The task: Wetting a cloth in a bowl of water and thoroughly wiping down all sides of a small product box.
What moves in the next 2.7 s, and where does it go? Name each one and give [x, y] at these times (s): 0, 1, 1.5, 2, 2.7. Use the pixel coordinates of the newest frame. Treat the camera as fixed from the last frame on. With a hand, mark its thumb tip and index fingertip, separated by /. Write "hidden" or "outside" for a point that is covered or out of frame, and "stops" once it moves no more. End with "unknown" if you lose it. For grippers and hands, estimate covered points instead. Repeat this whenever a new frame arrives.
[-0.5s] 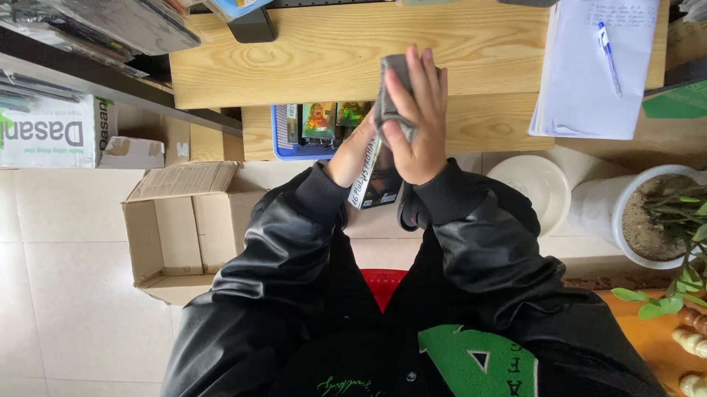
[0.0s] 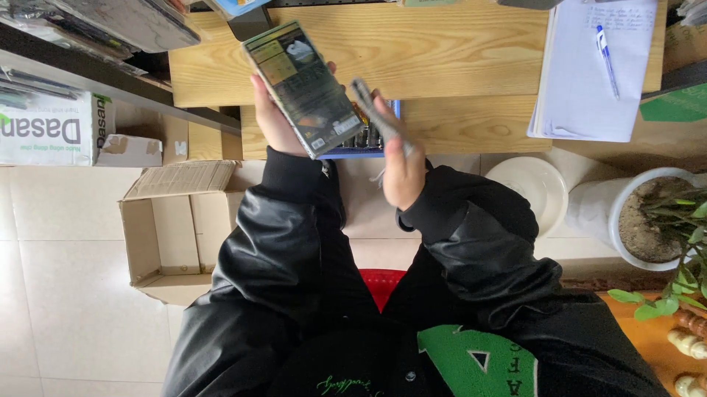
small printed product box: [303, 89] [359, 119] [325, 107] [328, 110] [350, 106]
gray folded cloth: [378, 115] [446, 89] [503, 56] [479, 53] [478, 55]
left hand: [255, 74]/[315, 58] [342, 91]/[353, 67] [315, 80]/[305, 56] [316, 83]/[312, 63] [366, 104]/[323, 62]
right hand: [395, 140]/[364, 99] [496, 68]/[458, 55] [526, 58]/[509, 57] [476, 82]/[486, 62] [443, 84]/[461, 63]

